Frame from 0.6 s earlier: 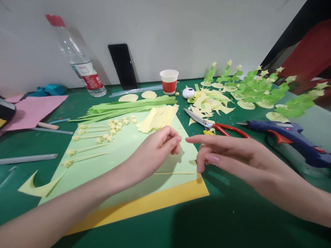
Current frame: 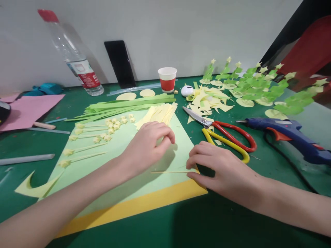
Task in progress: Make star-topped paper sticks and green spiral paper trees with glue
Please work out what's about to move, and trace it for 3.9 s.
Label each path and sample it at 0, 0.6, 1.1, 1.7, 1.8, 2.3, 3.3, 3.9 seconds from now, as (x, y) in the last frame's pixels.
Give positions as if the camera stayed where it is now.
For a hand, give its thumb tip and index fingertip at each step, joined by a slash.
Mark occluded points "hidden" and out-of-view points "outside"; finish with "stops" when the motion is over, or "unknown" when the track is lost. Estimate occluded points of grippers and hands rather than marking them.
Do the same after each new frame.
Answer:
thin yellow paper stick: (173, 172) (192, 151) (201, 164) (201, 168) (202, 168) (193, 154) (196, 163) (188, 168)
left hand: (167, 137)/(172, 147) (187, 146)/(189, 155) (194, 153)/(191, 172) (196, 165)/(195, 180) (195, 164)/(192, 180) (196, 155)/(196, 168) (199, 161)/(200, 180) (195, 166)/(193, 187)
right hand: (191, 168)/(189, 174) (197, 152)/(205, 160) (204, 162)/(218, 200) (205, 178)/(231, 203) (202, 174)/(229, 199) (235, 139)/(230, 155) (233, 157)/(228, 163) (241, 135)/(252, 153)

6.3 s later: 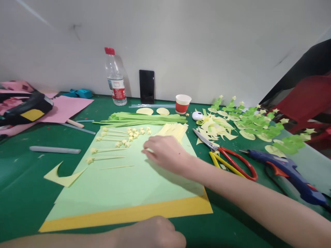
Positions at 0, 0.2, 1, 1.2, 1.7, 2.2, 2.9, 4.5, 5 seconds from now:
pale yellow paper strip: hidden hidden (171, 121) (194, 149) (203, 162) (211, 179) (249, 151) (241, 139) (224, 155)
right hand: (144, 155)/(145, 149) (156, 140)/(156, 135) (186, 114)/(185, 122) (204, 140)/(210, 157) (211, 164)/(207, 153) (213, 153)/(222, 162) (237, 125)/(248, 139) (236, 119)/(243, 123) (220, 131)/(230, 139)

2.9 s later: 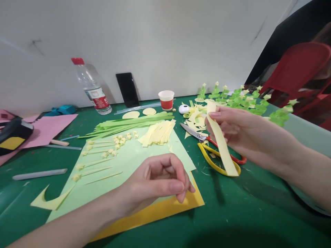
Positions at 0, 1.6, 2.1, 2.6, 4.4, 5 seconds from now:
pale yellow paper strip: (220, 140) (226, 125) (214, 146) (210, 183) (189, 203) (189, 202)
right hand: (206, 115)/(217, 127) (208, 108)/(215, 111) (193, 123)/(205, 130) (184, 155)/(197, 158) (233, 85)/(234, 85) (228, 89)/(231, 89)

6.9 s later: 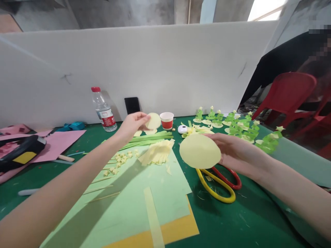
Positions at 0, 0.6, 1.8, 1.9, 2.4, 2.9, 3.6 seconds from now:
green spiral paper tree with star: (200, 149) (189, 194) (193, 188) (194, 190) (191, 187) (187, 194) (180, 201)
pale yellow paper circle: (153, 121) (156, 240) (157, 203) (154, 224) (162, 225) (164, 231) (157, 235)
left hand: (155, 128)/(155, 127) (181, 200)/(190, 185) (184, 223)/(188, 208) (184, 220)/(190, 212) (191, 220)/(211, 210) (193, 200)/(201, 204) (189, 193)/(192, 196)
right hand: (203, 136)/(204, 141) (182, 164)/(185, 169) (202, 148)/(193, 153) (203, 150)/(194, 155) (189, 154)/(188, 161) (181, 166)/(179, 171) (262, 166)/(274, 172)

